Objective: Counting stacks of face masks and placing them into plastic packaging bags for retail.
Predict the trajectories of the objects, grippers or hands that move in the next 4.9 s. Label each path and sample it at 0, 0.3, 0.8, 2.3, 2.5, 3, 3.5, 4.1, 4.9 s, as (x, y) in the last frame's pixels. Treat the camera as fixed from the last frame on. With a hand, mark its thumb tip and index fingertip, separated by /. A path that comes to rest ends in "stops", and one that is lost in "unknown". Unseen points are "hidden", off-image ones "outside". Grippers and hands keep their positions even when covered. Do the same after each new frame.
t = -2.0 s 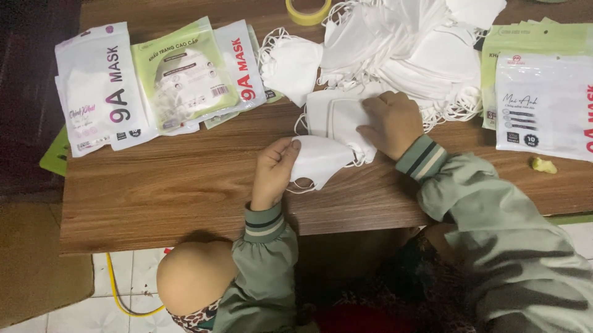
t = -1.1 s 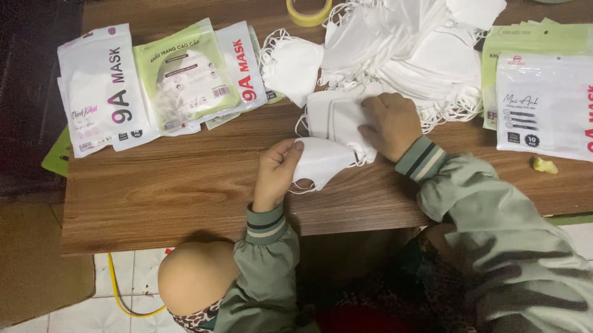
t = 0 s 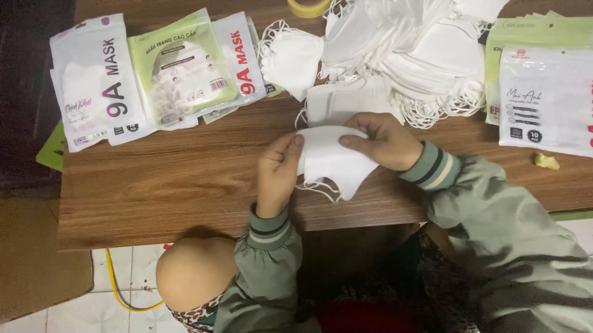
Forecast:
stack of white face masks: (320, 155) (324, 161) (287, 135) (320, 157) (327, 159) (329, 156) (304, 144) (289, 138) (311, 153)
white folded face mask: hidden hidden (354, 119) (342, 159) (341, 161) hidden hidden hidden hidden
white folded face mask: hidden hidden hidden hidden hidden hidden (354, 117) (352, 119) (340, 157)
left hand: (296, 137)/(304, 132) (303, 137)/(312, 132) (271, 138)/(274, 127) (303, 139)/(310, 133) (308, 139)/(315, 133) (308, 139)/(315, 132) (278, 140)/(271, 117) (266, 140)/(270, 127) (303, 141)/(306, 134)
right hand: (341, 140)/(341, 138) (334, 142)/(334, 140) (350, 121)/(351, 105) (342, 137)/(341, 136) (338, 139)/(337, 138) (328, 152)/(334, 119) (350, 120)/(352, 114) (365, 125)/(365, 93) (344, 136)/(342, 130)

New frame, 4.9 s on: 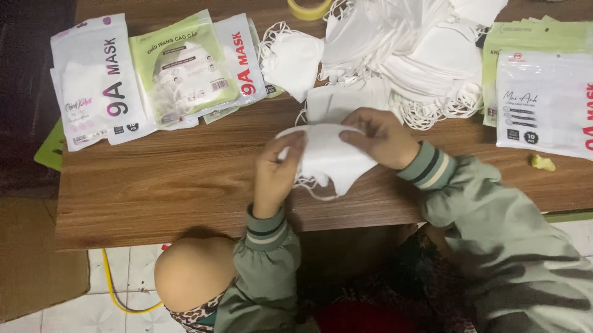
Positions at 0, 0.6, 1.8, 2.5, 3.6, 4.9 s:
stack of white face masks: (310, 153) (281, 138) (290, 140) (286, 138) (261, 128) (285, 140)
white folded face mask: hidden (346, 119) (348, 117) (350, 135) hidden hidden
white folded face mask: hidden hidden hidden hidden (339, 115) (332, 136)
left hand: (303, 140)/(306, 134) (258, 136)/(259, 131) (267, 136)/(268, 132) (271, 136)/(273, 131) (250, 138)/(246, 135) (271, 135)/(274, 129)
right hand: (344, 136)/(342, 130) (347, 114)/(348, 97) (358, 121)/(357, 105) (358, 115)/(358, 110) (348, 120)/(348, 109) (351, 120)/(353, 116)

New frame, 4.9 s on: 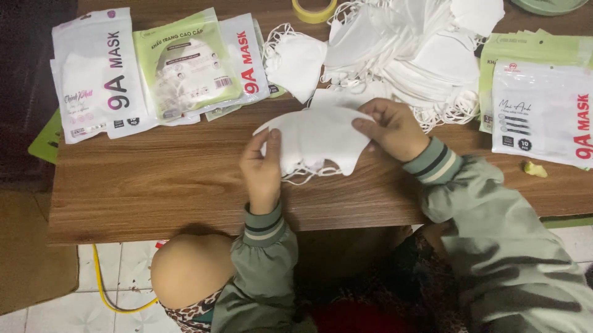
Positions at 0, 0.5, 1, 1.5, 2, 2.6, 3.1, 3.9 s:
stack of white face masks: (289, 139) (315, 147) (259, 126) (264, 126) (283, 135) (314, 147) (257, 127) (261, 128)
white folded face mask: (335, 137) (326, 148) hidden hidden hidden hidden hidden hidden
white folded face mask: hidden hidden (332, 119) (336, 118) (335, 127) (325, 146) hidden hidden
left hand: (275, 133)/(278, 128) (296, 135)/(296, 131) (225, 138)/(226, 132) (230, 135)/(232, 131) (263, 132)/(267, 127) (288, 135)/(293, 129) (228, 136)/(226, 137) (224, 133)/(228, 132)
right hand: (354, 121)/(356, 117) (340, 135)/(341, 132) (344, 127)/(351, 100) (358, 107)/(363, 97) (358, 113)/(356, 111) (343, 133)/(342, 133) (351, 120)/(353, 115) (352, 121)/(356, 91)

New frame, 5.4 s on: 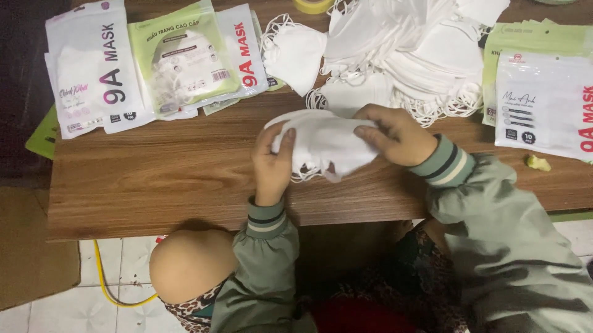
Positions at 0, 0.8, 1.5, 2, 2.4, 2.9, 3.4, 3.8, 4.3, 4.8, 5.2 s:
stack of white face masks: (304, 139) (329, 155) (300, 148) (313, 153) (317, 152) (323, 166) (326, 147) (324, 141) (322, 142) (327, 147) (328, 149)
left hand: (291, 130)/(290, 123) (314, 138)/(308, 128) (282, 131)/(264, 118) (265, 128)/(294, 120) (277, 131)/(309, 127) (291, 134)/(316, 132) (316, 138)/(309, 125) (308, 131)/(311, 116) (303, 132)/(310, 118) (309, 134)/(317, 118) (309, 135)/(315, 117)
right hand: (360, 131)/(352, 129) (341, 133)/(335, 131) (340, 159)/(315, 127) (329, 156)/(327, 152) (325, 158)/(324, 145) (331, 178)/(329, 158) (350, 129)/(348, 100) (347, 133)/(341, 117) (349, 135)/(342, 101) (345, 129)/(342, 127) (346, 127)/(344, 128)

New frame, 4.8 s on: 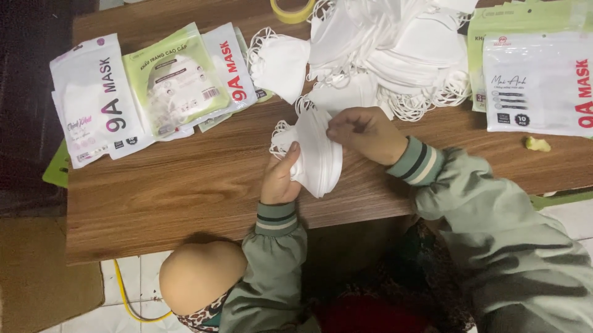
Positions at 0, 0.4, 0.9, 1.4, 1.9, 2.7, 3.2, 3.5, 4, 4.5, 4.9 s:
right hand: (329, 132)/(326, 130) (329, 130)/(328, 131) (333, 136)/(323, 121) (329, 138)/(323, 130) (327, 138)/(319, 124) (326, 140)/(318, 129) (327, 147)/(319, 130) (329, 144)/(321, 131) (323, 155)/(313, 130) (325, 163)/(314, 128) (324, 146)/(313, 115)

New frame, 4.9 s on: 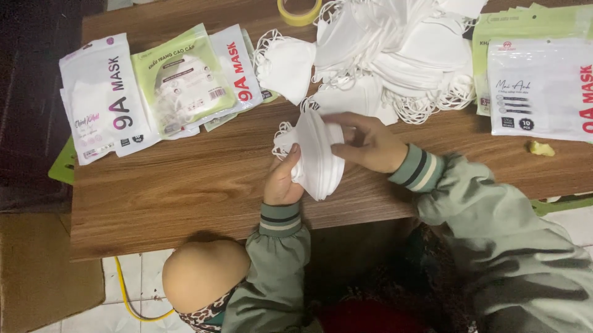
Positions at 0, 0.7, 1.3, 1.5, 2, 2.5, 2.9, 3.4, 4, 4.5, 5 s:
stack of white face masks: (316, 154) (317, 155) (319, 155) (319, 156) (318, 155) (263, 137) (257, 136) (274, 138) (284, 143) (293, 153) (296, 146)
white folded face mask: hidden hidden hidden hidden hidden (339, 110) (339, 110) (337, 109) (338, 87) (293, 137) (297, 140)
left hand: (296, 143)/(303, 128) (300, 144)/(305, 128) (301, 145)/(306, 130) (301, 144)/(306, 129) (302, 144)/(306, 127) (244, 141)/(248, 131) (240, 135)/(247, 123) (254, 139)/(255, 126) (275, 137)/(262, 128) (281, 143)/(277, 129) (290, 144)/(278, 128)
right hand: (330, 147)/(319, 116) (332, 133)/(321, 124) (331, 140)/(320, 118) (335, 135)/(322, 122) (332, 144)/(322, 112) (339, 130)/(338, 113) (346, 148)/(339, 128) (350, 145)/(340, 134) (369, 94)/(360, 78) (337, 168)/(316, 154) (321, 171)/(309, 160)

